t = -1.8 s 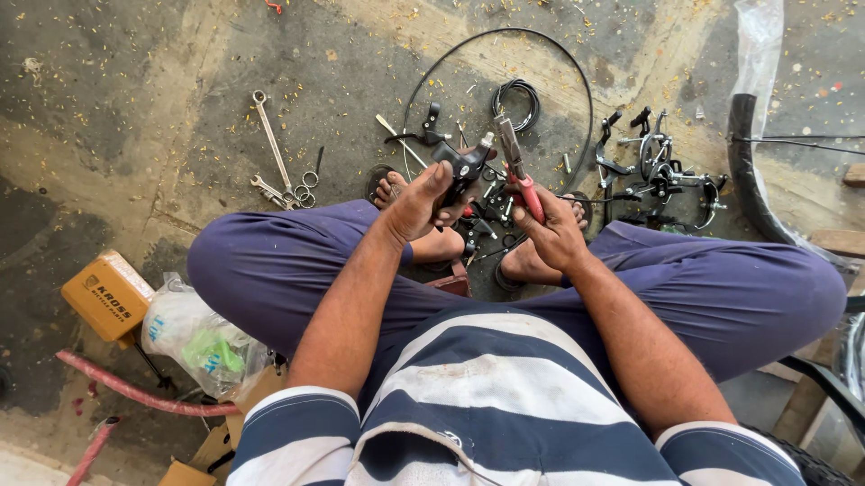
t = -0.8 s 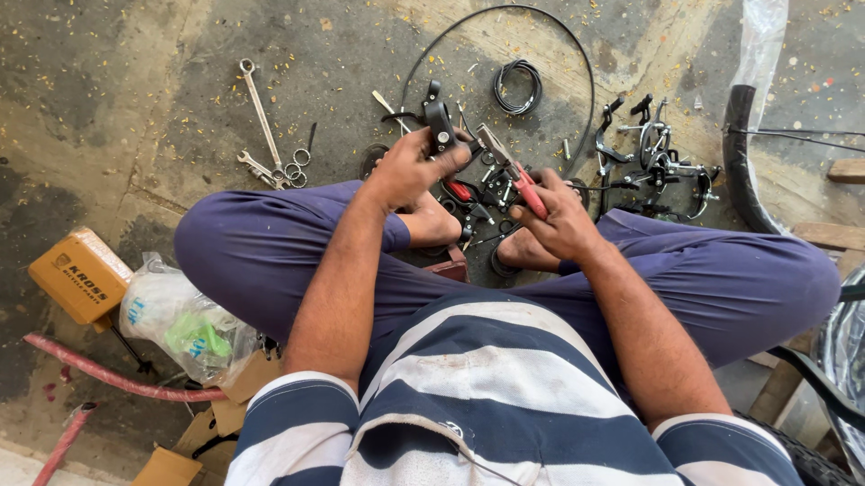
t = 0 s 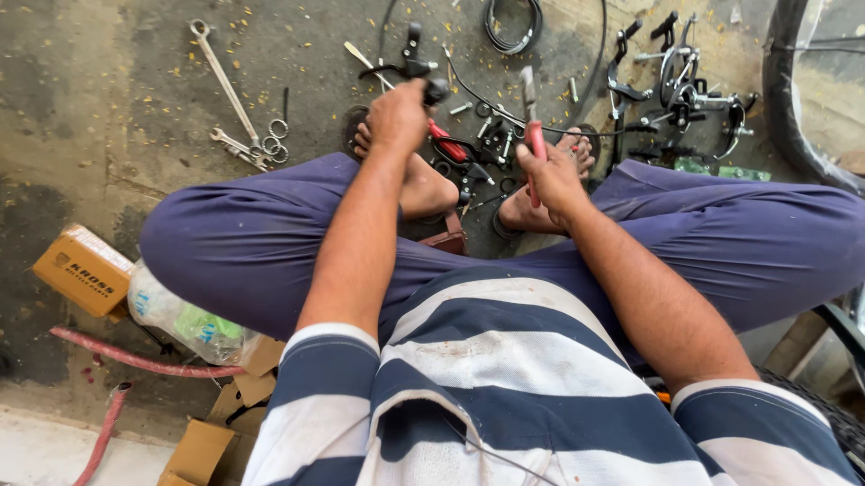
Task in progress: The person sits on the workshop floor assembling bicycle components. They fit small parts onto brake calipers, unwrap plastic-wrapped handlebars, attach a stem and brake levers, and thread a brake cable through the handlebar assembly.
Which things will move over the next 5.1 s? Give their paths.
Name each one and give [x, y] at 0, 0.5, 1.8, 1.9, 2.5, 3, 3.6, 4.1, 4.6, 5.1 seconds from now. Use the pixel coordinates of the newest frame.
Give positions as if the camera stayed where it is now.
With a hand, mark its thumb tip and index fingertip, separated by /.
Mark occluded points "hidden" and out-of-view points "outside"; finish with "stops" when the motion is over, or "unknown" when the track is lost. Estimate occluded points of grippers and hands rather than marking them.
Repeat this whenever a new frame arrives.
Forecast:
red-handled pliers: [532, 130] [540, 128] [520, 102] [517, 103] [513, 116] [505, 123] [499, 140] [536, 131] [532, 123] [538, 92]
black brake lever: [427, 92] [408, 82] stops
black brake lever: hidden [499, 131] [447, 88] [445, 86] [435, 73] [445, 75] [468, 99] [420, 83] stops
left hand: [427, 95]/[424, 78] [491, 154]/[504, 143] [470, 88]/[465, 61] [470, 85]/[465, 57] [472, 96]/[446, 45] [467, 103]/[437, 33] [450, 104]/[463, 78] [431, 112]/[439, 88] [487, 172]/[479, 172] [473, 73]/[484, 64]
right hand: [518, 149]/[520, 157] [523, 150]/[520, 153] [514, 148]/[512, 121] [513, 148]/[511, 122] [510, 168]/[520, 158] [498, 169]/[506, 171] [495, 168]/[497, 175] [519, 149]/[517, 151] [516, 150]/[517, 150] [519, 137]/[518, 124]

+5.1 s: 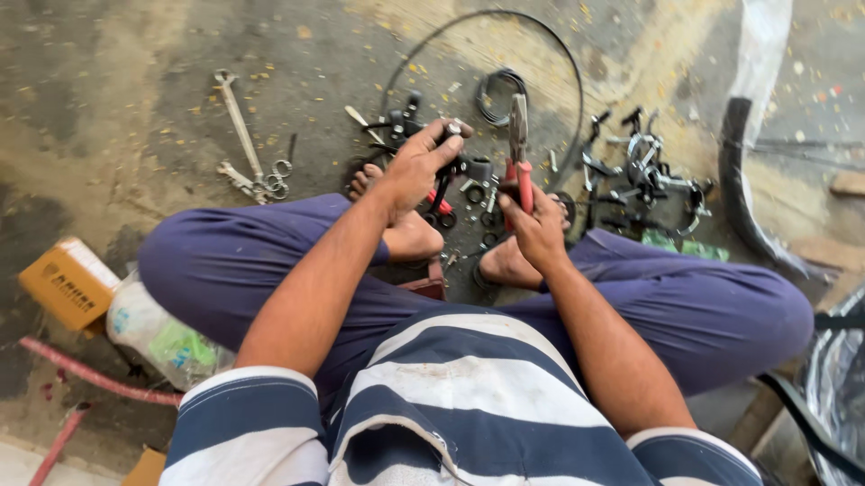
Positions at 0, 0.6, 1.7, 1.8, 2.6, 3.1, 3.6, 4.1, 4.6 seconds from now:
red-handled pliers: [522, 159] [488, 193] [491, 200] [490, 201] [487, 187] [492, 194] [483, 198] [478, 200] [487, 219]
black brake lever: [450, 159] [425, 195] [426, 193] [424, 191] [450, 165] [440, 180] [433, 167] [441, 161] [447, 174]
left hand: [463, 138]/[474, 131] [441, 168]/[459, 191] [440, 168]/[453, 191] [439, 169]/[456, 196] [462, 180]/[439, 149] [433, 150]/[471, 182] [452, 182]/[433, 117] [449, 176]/[436, 136] [450, 190]/[442, 164]
right hand: [503, 197]/[503, 185] [491, 231]/[484, 198] [496, 241]/[486, 214] [495, 243]/[484, 216] [484, 229]/[496, 224] [488, 237]/[495, 228] [481, 237]/[499, 240] [472, 239]/[484, 253] [476, 233]/[477, 237]

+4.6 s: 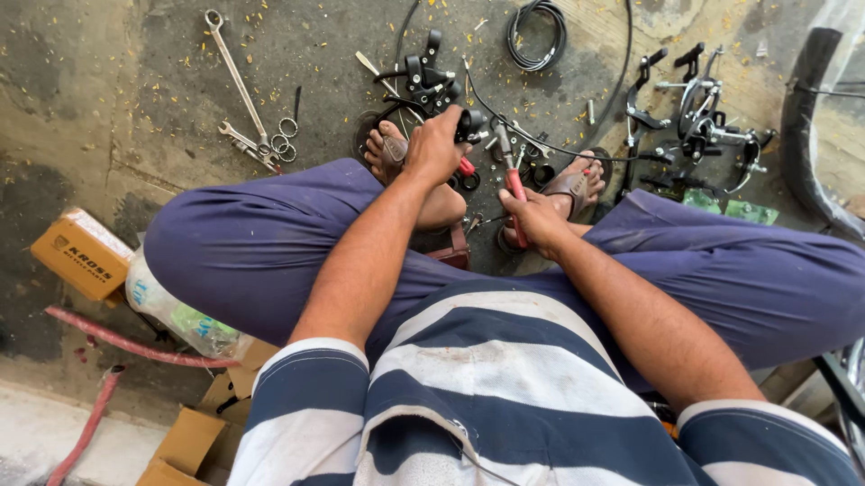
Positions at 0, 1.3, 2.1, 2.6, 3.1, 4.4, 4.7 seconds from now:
red-handled pliers: [511, 175] [479, 183] stops
pink-wrapped handlebar: [141, 350] [141, 350] [232, 346] [184, 358] outside outside [477, 61]
pink-wrapped handlebar: [91, 427] [91, 427] [91, 427] [91, 427] [91, 427] [49, 424] outside
left hand: [471, 145]/[463, 115] [486, 2]/outside [250, 319]/[243, 332] [192, 317]/[175, 327] [163, 227]/[121, 215] [55, 369]/[50, 394] outside
right hand: [499, 191]/[499, 195] [516, 150]/[525, 132] [542, 131]/[555, 106] [481, 41]/[477, 10] [539, 50]/[545, 12] [575, 70]/[629, 19] [509, 119]/[533, 88]

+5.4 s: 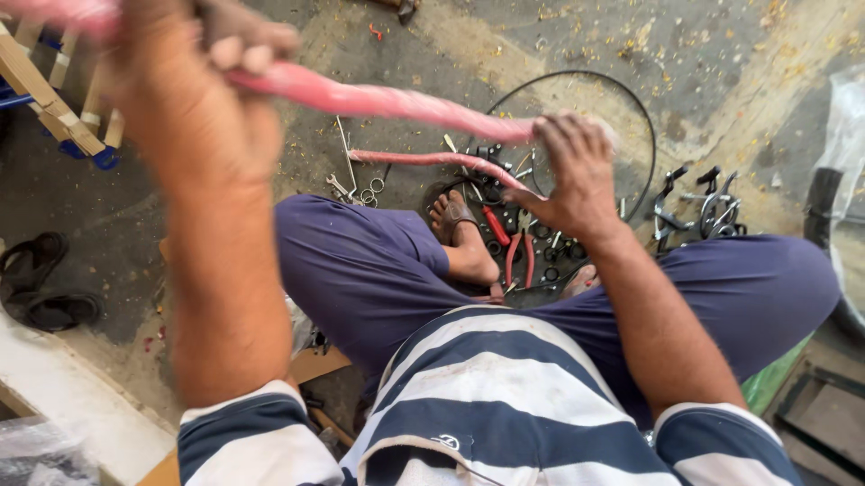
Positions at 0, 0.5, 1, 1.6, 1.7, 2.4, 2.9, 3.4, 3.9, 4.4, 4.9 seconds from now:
pink-wrapped handlebar: [277, 78] [509, 147] [548, 129] [563, 107] [566, 104] [585, 76] [551, 164] [542, 174] stops
black handlebar stem: [327, 325] [327, 325] [327, 325] [327, 325] [327, 325] [365, 314] [182, 122] [577, 116] [578, 120] [574, 130] [553, 143]
left hand: outside/[194, 38] [314, 99]/[314, 92] [413, 297]/[404, 295] [313, 302]/[248, 316] [307, 317]/[264, 323] [373, 319]/[367, 315] [257, 150]/[197, 133] [540, 137]/[547, 79] [521, 124]/[530, 99] [525, 138]/[532, 122] [516, 135]/[516, 133]
right hand: [518, 185]/[546, 130] [519, 198]/[538, 196] [569, 232]/[568, 214] [589, 232]/[590, 213] [588, 229]/[589, 209] [584, 234]/[584, 213] [543, 190]/[546, 170] [566, 193]/[564, 144] [565, 173]/[559, 160] [562, 160]/[579, 146] [558, 169]/[571, 147]

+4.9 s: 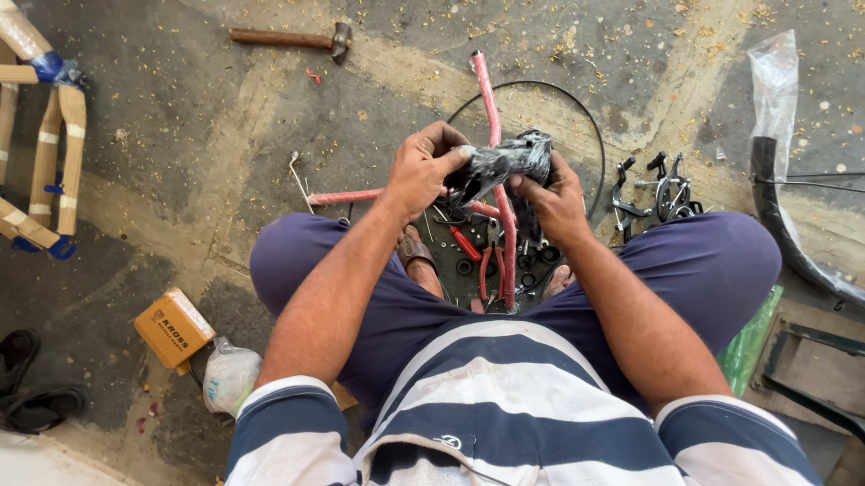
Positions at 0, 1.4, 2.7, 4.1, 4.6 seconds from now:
black handlebar stem: [497, 165] [500, 205] [532, 205] [529, 162] [539, 160]
left hand: [466, 156]/[466, 154] [478, 234]/[494, 192] [481, 166]/[494, 153] [494, 158]/[500, 167] [505, 194]/[500, 188]
right hand: [514, 179]/[522, 156] [511, 209]/[502, 167] [497, 249]/[491, 218] [513, 179]/[517, 167] [526, 187]/[534, 146]

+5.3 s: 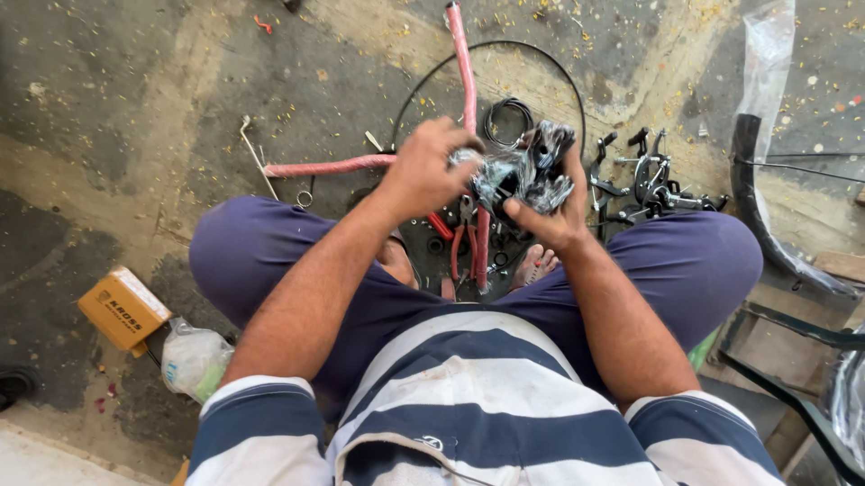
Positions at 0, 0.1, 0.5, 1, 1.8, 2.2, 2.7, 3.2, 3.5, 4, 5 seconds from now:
black handlebar stem: [520, 173] [520, 171] [512, 177] [487, 177] [538, 197] [488, 223] [513, 178] [449, 160] [403, 137] [252, 124] [442, 145]
black handlebar stem: hidden hidden hidden hidden hidden hidden hidden [508, 163] [558, 190] [757, 137] [558, 182]
left hand: [475, 162]/[469, 143] [494, 187]/[476, 159] [474, 176]/[477, 162] [464, 138]/[464, 129] [489, 152]/[462, 126] [478, 154]/[469, 146] [517, 241]/[492, 176] [452, 130]/[457, 135] [350, 76]/[376, 92] [151, 85]/[202, 94] [415, 107]/[435, 114]
right hand: [512, 205]/[539, 136] [508, 205]/[541, 133] [475, 206]/[519, 136] [464, 208]/[488, 146] [514, 216]/[548, 161] [484, 236]/[493, 192] [543, 174]/[526, 148] [494, 166]/[510, 154] [567, 167]/[585, 154] [808, 87]/[792, 101] [459, 199]/[456, 161]

